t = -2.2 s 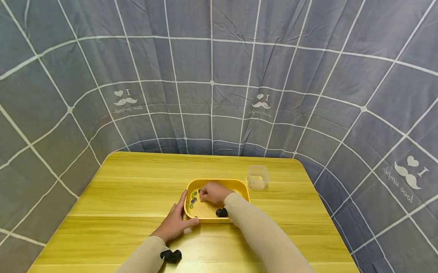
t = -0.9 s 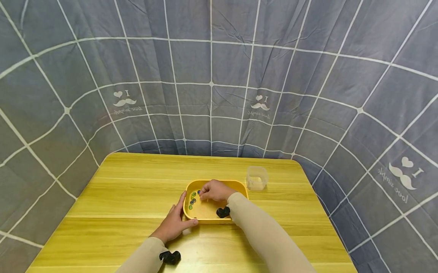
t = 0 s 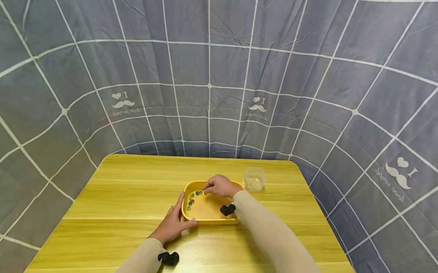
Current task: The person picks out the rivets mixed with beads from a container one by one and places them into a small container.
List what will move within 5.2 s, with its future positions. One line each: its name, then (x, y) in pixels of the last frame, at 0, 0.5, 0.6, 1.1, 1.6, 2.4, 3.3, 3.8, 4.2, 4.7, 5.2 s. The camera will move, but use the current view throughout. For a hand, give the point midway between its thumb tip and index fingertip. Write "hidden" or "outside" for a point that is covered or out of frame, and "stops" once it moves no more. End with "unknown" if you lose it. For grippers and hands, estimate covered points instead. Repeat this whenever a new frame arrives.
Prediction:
small silver rivet: (204, 192) (216, 181) (219, 179) (235, 172) (247, 170) (254, 172) (255, 174) (255, 172) hidden hidden hidden
right hand: (201, 192) (213, 181) (217, 179) (232, 172) (244, 169) (252, 171) stops

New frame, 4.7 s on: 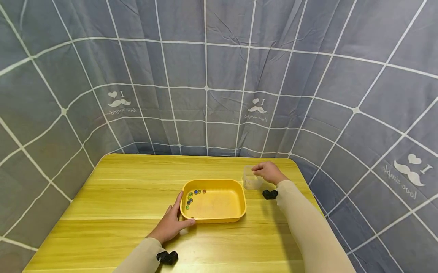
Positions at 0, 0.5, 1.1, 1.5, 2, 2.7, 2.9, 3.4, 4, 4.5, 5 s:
right hand: (251, 172) (251, 174) (233, 171) (210, 176) (191, 188) (182, 197) (182, 198) (183, 201) (181, 202) (183, 204) (182, 207)

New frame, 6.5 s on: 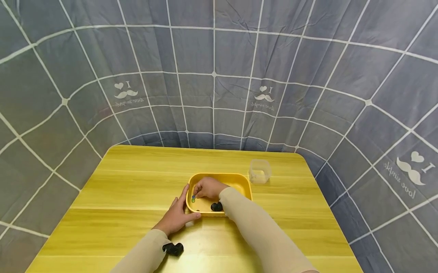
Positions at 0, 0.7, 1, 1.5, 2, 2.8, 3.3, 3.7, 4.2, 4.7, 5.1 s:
small silver rivet: hidden (196, 197) (198, 195) (201, 193) (201, 191) (206, 184) (210, 174) (216, 170) (224, 169) (232, 168) (241, 166)
right hand: (192, 198) (194, 197) (196, 195) (198, 193) (199, 192) (203, 183) (208, 175) (214, 171) (222, 169) (230, 168) (238, 166)

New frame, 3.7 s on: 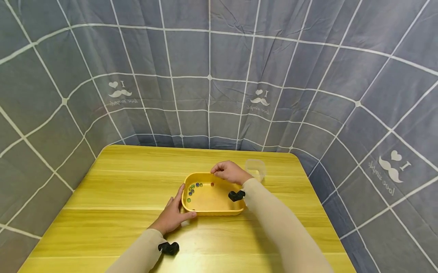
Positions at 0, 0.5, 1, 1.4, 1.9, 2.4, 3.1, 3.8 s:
small silver rivet: (213, 174) (220, 173) (229, 171) (237, 170) (246, 167) (250, 167) (253, 169) (254, 170)
right hand: (211, 174) (218, 173) (226, 171) (234, 169) (243, 167) (248, 167) (251, 168) (252, 169)

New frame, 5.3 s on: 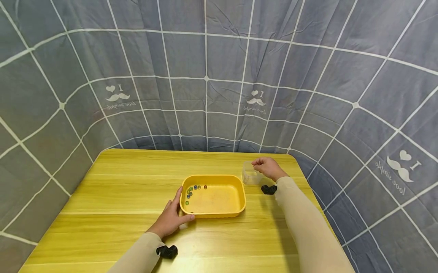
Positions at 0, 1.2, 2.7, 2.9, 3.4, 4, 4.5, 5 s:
right hand: (251, 166) (191, 185) (190, 192) (190, 193) (191, 193) (191, 192) (191, 195) (191, 198)

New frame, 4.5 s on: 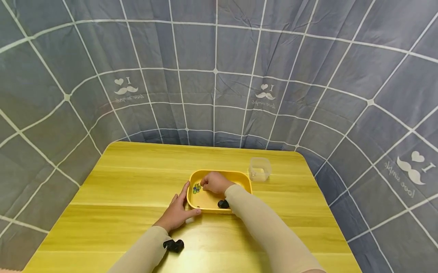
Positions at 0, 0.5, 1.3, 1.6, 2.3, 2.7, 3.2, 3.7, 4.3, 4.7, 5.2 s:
small silver rivet: hidden (202, 190) (202, 190) (202, 191) (203, 191) (203, 191) (203, 191) (202, 191) (208, 187) (210, 184) (218, 181)
right hand: (199, 188) (199, 191) (200, 192) (200, 192) (200, 192) (201, 192) (201, 192) (200, 192) (205, 187) (209, 185) (216, 183)

